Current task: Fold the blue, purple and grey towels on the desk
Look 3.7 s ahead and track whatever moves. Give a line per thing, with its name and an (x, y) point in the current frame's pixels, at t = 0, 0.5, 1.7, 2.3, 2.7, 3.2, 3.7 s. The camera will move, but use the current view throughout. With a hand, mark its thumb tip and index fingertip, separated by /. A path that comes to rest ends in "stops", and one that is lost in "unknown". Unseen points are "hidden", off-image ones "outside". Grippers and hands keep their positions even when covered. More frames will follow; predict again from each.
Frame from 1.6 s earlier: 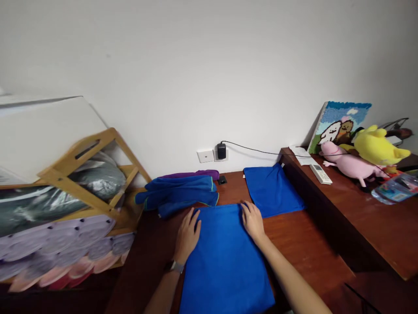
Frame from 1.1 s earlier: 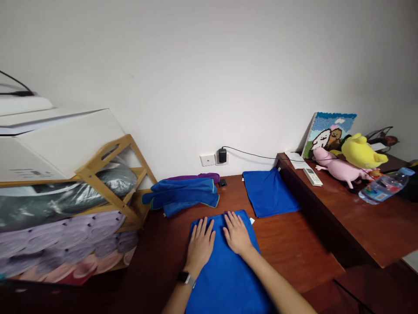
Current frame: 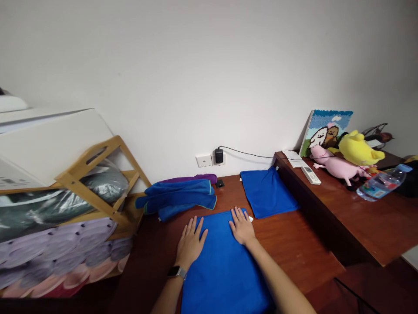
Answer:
left hand: (206, 230)/(203, 217) (214, 251)/(215, 235) (209, 287)/(209, 262) outside/(177, 293) (218, 279)/(214, 258) (207, 285)/(203, 261) (202, 274)/(192, 255)
right hand: (229, 220)/(231, 209) (216, 247)/(216, 231) (232, 269)/(234, 248) (254, 279)/(256, 257) (226, 273)/(230, 251) (238, 263)/(241, 243) (242, 247)/(247, 231)

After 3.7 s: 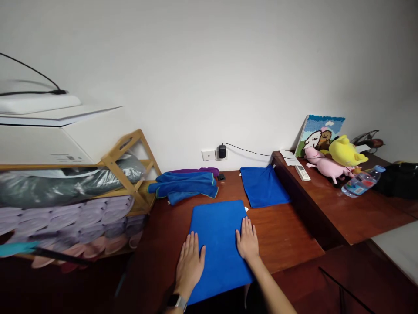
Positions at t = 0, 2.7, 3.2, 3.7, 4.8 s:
plain blue towel: (220, 245) (221, 244) (236, 232) (258, 181) (261, 187)
right hand: (237, 231)/(243, 220) (239, 209)/(243, 215) (259, 200)/(257, 201) (279, 161)/(278, 157) (260, 230)/(257, 231)

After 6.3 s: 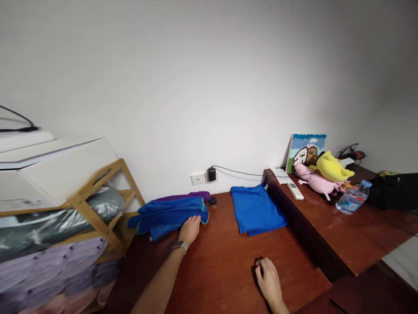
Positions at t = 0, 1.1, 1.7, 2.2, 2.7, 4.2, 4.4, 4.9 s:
blue towel with green trim: (172, 215) (163, 248) (199, 306) outside (208, 304) (204, 310) stops
right hand: (258, 262)/(255, 267) (209, 296)/(207, 291) unknown

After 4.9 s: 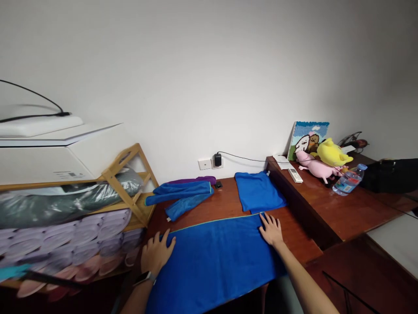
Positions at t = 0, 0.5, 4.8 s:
blue towel with green trim: (216, 262) (216, 262) (162, 304)
left hand: (171, 237)/(167, 229) (256, 288)/(257, 273) unknown
right hand: (262, 226)/(261, 214) (271, 229)/(271, 221) (186, 219)/(186, 218)

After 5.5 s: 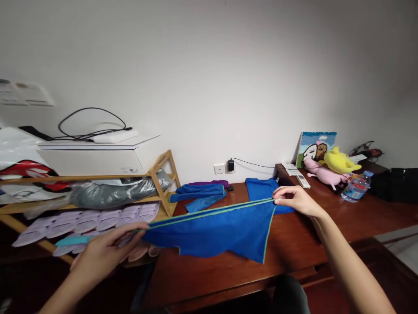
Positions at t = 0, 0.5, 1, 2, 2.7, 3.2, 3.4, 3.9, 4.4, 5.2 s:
blue towel with green trim: (219, 231) (216, 240) (223, 248) (218, 248) stops
right hand: (276, 204)/(275, 201) (295, 215)/(298, 216) (249, 208)/(247, 210) (237, 251)/(239, 236) (233, 220)/(236, 211) (230, 240)/(229, 230) (233, 239)/(232, 229) (233, 242)/(232, 230) (236, 242)/(234, 232) (235, 246)/(236, 236)

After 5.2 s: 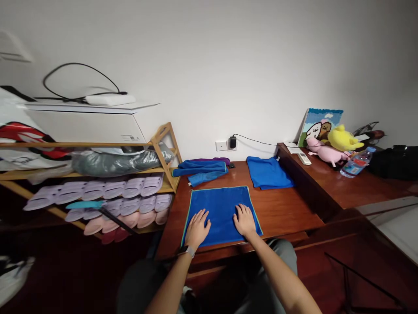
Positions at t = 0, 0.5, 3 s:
blue towel with green trim: (220, 215) (220, 215) (262, 163)
left hand: (208, 220)/(209, 211) (209, 223)/(210, 213) (242, 164)/(242, 164)
right hand: (235, 214)/(236, 206) (235, 216)/(235, 207) (281, 155)/(280, 154)

